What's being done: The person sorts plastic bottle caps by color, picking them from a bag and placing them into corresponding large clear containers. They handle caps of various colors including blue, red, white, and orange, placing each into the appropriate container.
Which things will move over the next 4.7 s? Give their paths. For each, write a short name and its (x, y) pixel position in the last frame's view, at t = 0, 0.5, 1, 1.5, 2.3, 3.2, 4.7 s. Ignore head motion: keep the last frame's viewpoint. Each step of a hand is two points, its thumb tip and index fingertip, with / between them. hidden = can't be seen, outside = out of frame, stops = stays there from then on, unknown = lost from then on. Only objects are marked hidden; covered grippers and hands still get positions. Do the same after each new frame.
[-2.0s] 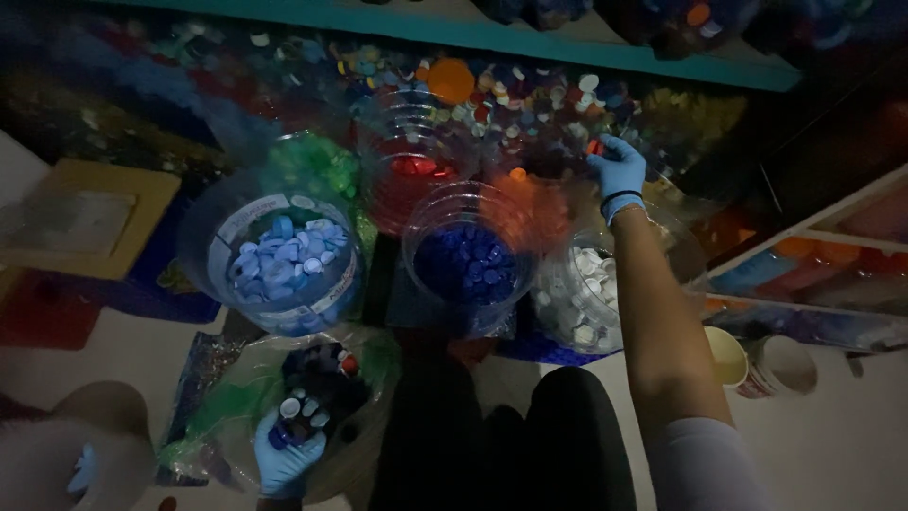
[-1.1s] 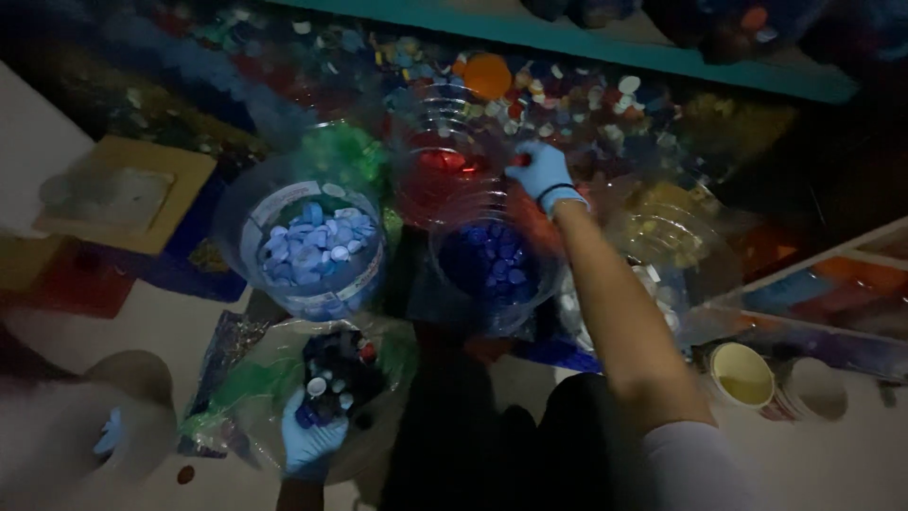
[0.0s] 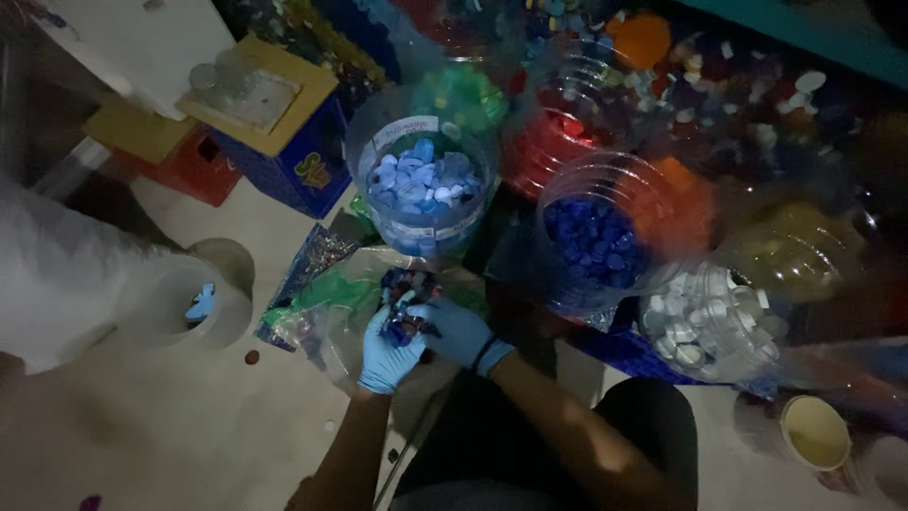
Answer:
handful of mostly dark blue caps: (400, 326) (400, 331) (383, 327) (402, 333) (414, 325) (429, 321) hidden
left hand: (392, 297)/(387, 335) (385, 302)/(401, 291) (366, 312)/(381, 298) (381, 299)/(387, 299) (395, 295)/(424, 296) (409, 309)/(423, 312) (391, 318)/(402, 315)
right hand: (417, 334)/(409, 309) (410, 327)/(406, 308) (430, 312)/(429, 297) (384, 348)/(397, 310) (405, 332)/(409, 304) (421, 318)/(421, 301) (680, 209)/(657, 199)

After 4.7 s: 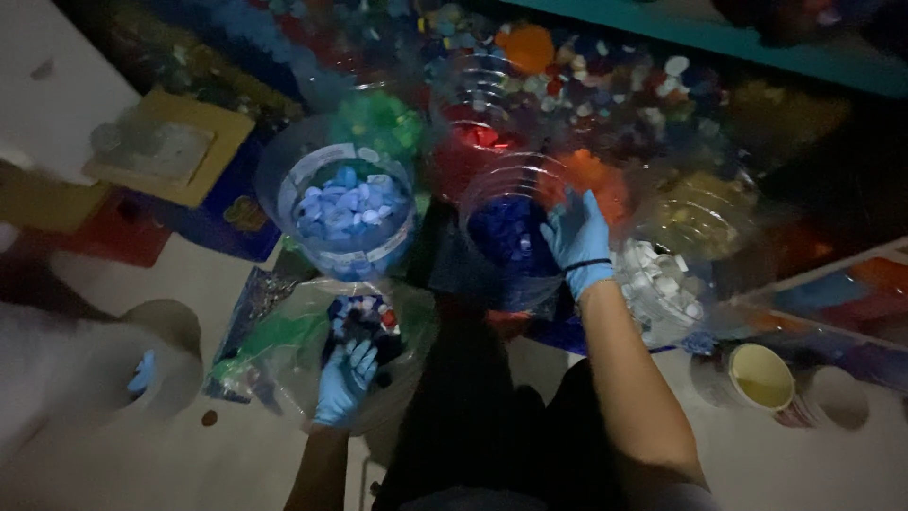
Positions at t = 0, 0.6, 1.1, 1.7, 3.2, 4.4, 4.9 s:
red bottle cap: hidden hidden hidden hidden (370, 336) (381, 355) (372, 367)
left hand: (342, 346)/(354, 341) (369, 353)/(365, 336) (375, 325)/(379, 304) (378, 325)/(370, 325) (360, 330)/(357, 332) (331, 322)/(334, 321) (331, 310)/(333, 315)
right hand: (588, 192)/(567, 186) (419, 297)/(408, 289) (406, 328)/(395, 324) (399, 325)/(394, 311) (368, 344)/(371, 324) (371, 340)/(374, 338) (358, 359)/(355, 351)

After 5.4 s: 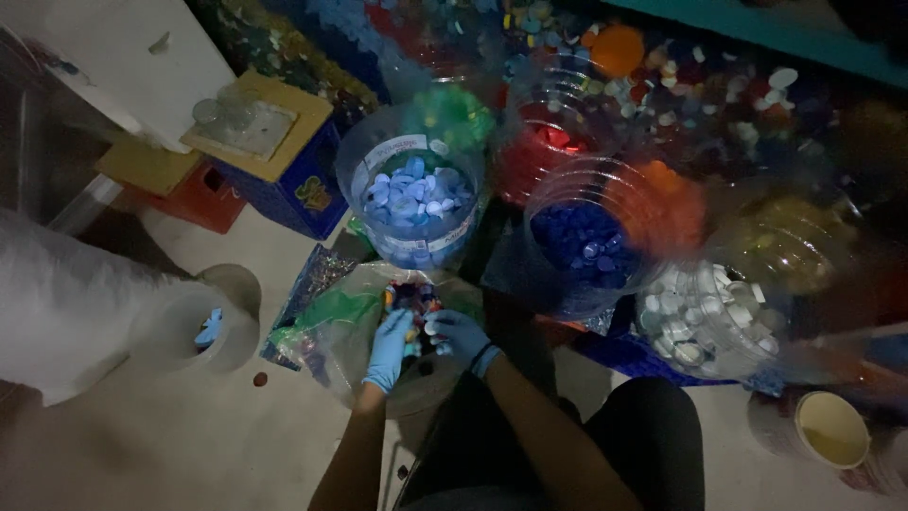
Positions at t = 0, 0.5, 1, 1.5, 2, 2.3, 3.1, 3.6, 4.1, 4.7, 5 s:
white bottle caps: hidden (429, 330) (407, 323) (415, 327) (428, 314) (427, 318) (415, 330) hidden hidden (771, 303) (826, 295)
teal bottle cap: (410, 349) (417, 360) (399, 360) (407, 363) (421, 355) (421, 359) hidden hidden (425, 336) (425, 339) (433, 334)
handful of light blue caps: hidden hidden hidden hidden hidden hidden (407, 319) (415, 317) (417, 326) (429, 325) (440, 319)
left hand: (409, 309)/(406, 306) (427, 325)/(424, 320) (407, 321)/(405, 320) (410, 325)/(413, 320) (425, 311)/(430, 314) (431, 310)/(434, 307) (404, 301)/(407, 304) (410, 295)/(409, 302) (410, 303)/(420, 308) (420, 308)/(414, 320) (429, 307)/(440, 297)
right hand: (427, 324)/(427, 318) (442, 308)/(433, 308) (488, 266)/(482, 256) (626, 77)/(603, 89) (466, 254)/(460, 241) (424, 322)/(425, 305) (421, 328)/(420, 321) (417, 324)/(416, 319) (432, 309)/(431, 306) (779, 295)/(780, 290) (852, 300)/(854, 298)

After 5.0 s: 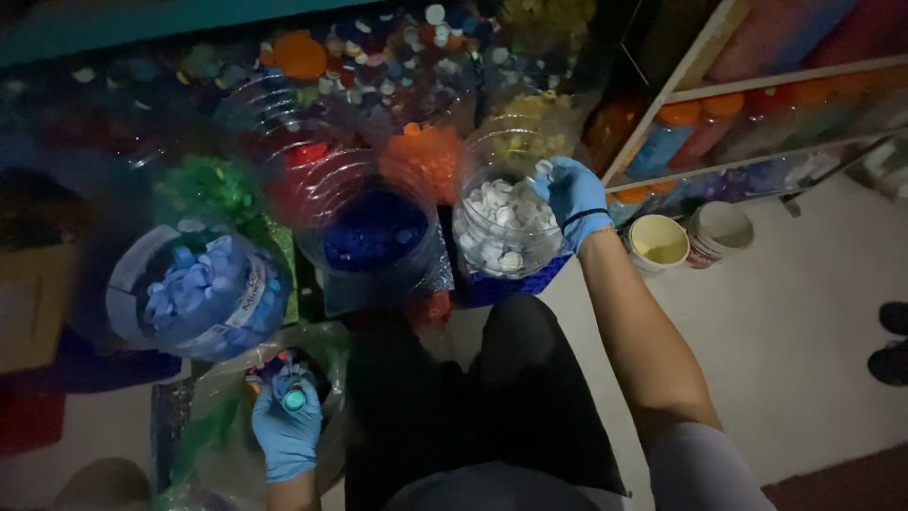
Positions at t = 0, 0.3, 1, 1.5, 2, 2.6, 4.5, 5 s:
teal bottle cap: (294, 400) (300, 382) (312, 361) (305, 338) (257, 263) (134, 158) hidden hidden
yellow bottle cap: hidden hidden hidden (304, 357) (253, 372) (239, 378) hidden hidden
handful of light blue caps: (288, 383) (291, 372) (296, 358) (285, 362) (237, 372) (226, 374) (311, 370) (336, 339)
left hand: (270, 381)/(276, 365) (272, 375)/(285, 353) (284, 350)/(288, 342) (270, 352)/(271, 352) (220, 371)/(221, 368) (210, 385)/(210, 366) (288, 367)/(298, 345) (361, 338)/(368, 327)
right hand: (560, 163)/(558, 162) (570, 154)/(560, 158) (381, 289)/(375, 270) (298, 348)/(296, 334) (242, 270)/(245, 261) (138, 131)/(151, 102) (557, 69)/(567, 63) (416, 240)/(407, 221)

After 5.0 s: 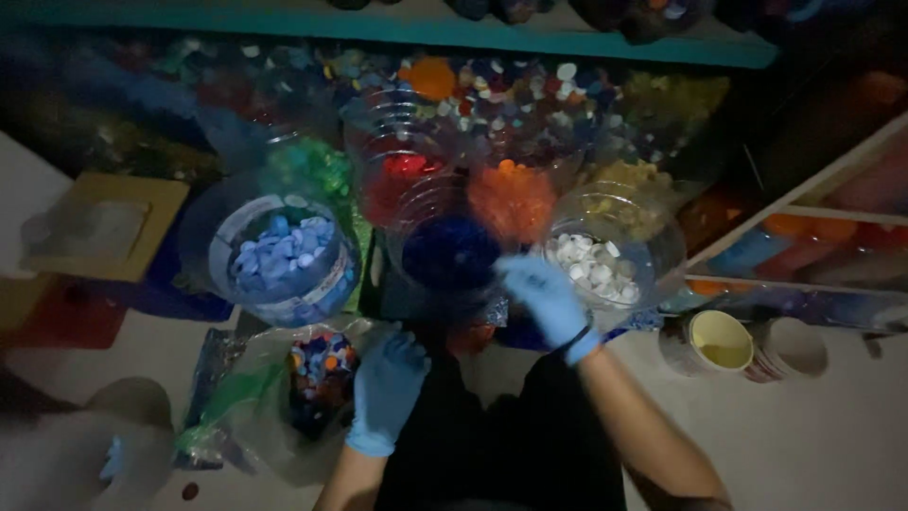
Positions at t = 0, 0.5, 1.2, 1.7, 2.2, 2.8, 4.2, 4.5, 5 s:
handful of light blue caps: (399, 351) (400, 354) (375, 349) (262, 304) (274, 231) hidden hidden hidden hidden
left hand: (422, 357)/(430, 349) (417, 356)/(424, 357) (378, 337)/(381, 338) (250, 295)/(255, 289) (277, 206)/(274, 199) (320, 375)/(325, 371) (324, 391)/(316, 389) (325, 371)/(320, 370) (297, 379)/(301, 380)
right hand: (506, 285)/(501, 264) (405, 358)/(403, 349) (372, 346)/(372, 335) (325, 372)/(321, 353) (335, 388)/(333, 383) (360, 355)/(341, 368) (354, 358)/(340, 366) (355, 358)/(344, 366) (338, 382)/(336, 366)

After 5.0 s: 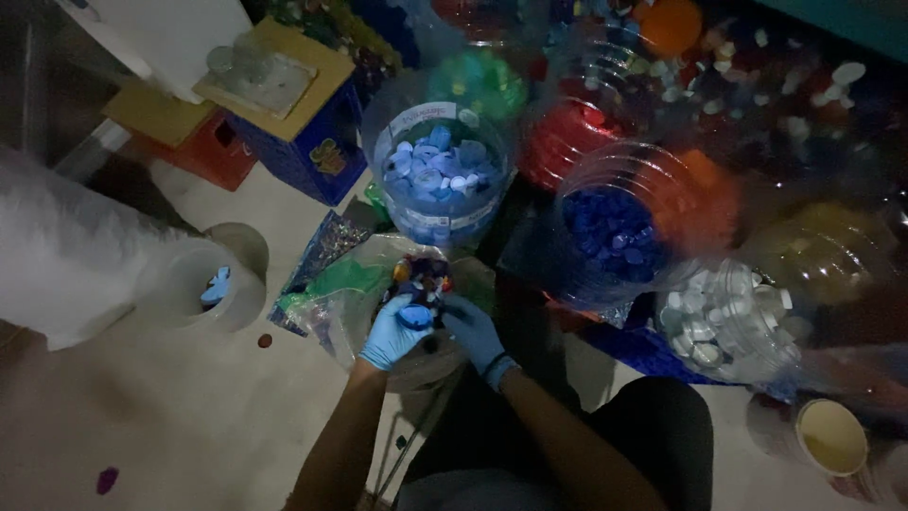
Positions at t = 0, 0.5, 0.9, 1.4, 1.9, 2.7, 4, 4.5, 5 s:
large blue lid: (414, 315) (422, 324) (416, 321) (432, 307) (426, 296) (420, 221) (433, 137) stops
few dark blue caps: (417, 295) (425, 298) (468, 274) (597, 238) hidden hidden hidden hidden hidden
left hand: (413, 293)/(416, 296) (422, 294)/(425, 299) (407, 289)/(419, 292) (415, 285)/(428, 276) (414, 282)/(431, 279) (457, 246)/(440, 205) (440, 354)/(428, 323) (406, 290)/(394, 295) (385, 293)/(381, 291)
right hand: (446, 312)/(446, 295) (415, 309)/(417, 284) (466, 279)/(470, 263) (579, 258)/(594, 226) (455, 308)/(457, 292) (453, 291)/(441, 291) (462, 311)/(447, 315) (458, 311)/(447, 314) (467, 310)/(453, 315)

